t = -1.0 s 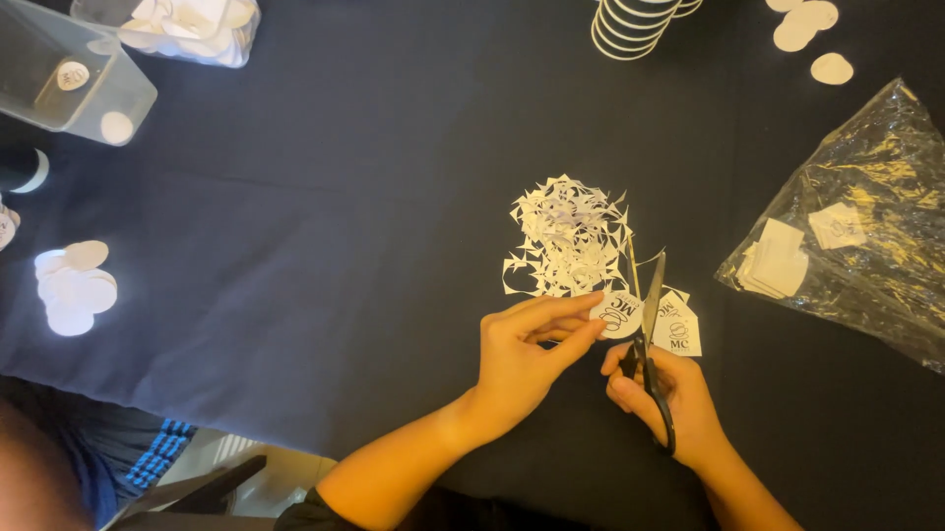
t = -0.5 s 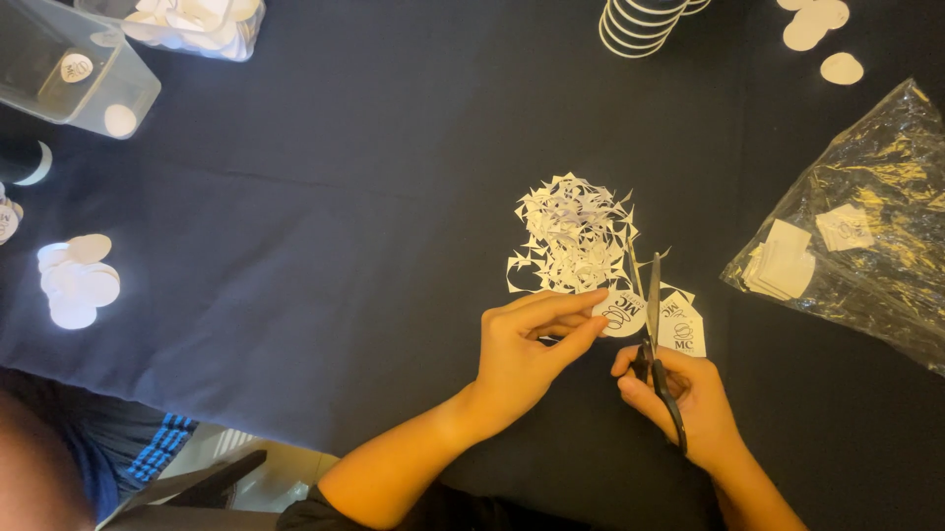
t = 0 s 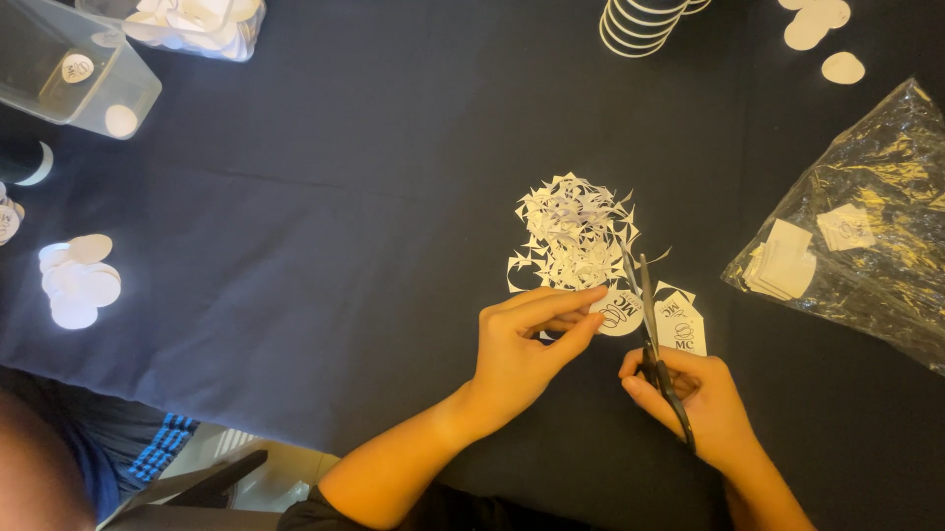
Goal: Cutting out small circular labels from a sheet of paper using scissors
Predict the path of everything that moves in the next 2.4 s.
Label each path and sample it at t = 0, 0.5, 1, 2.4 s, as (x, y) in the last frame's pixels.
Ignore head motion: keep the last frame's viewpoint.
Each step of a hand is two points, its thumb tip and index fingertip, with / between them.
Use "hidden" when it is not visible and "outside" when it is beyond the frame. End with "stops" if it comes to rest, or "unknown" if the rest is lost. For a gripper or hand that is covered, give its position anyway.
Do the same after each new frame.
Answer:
black-handled scissors: (653, 351) (652, 350) (648, 346) (709, 306)
right hand: (623, 383)/(628, 387) (622, 381)/(632, 393) (621, 379)/(632, 393) (636, 335)/(657, 319)

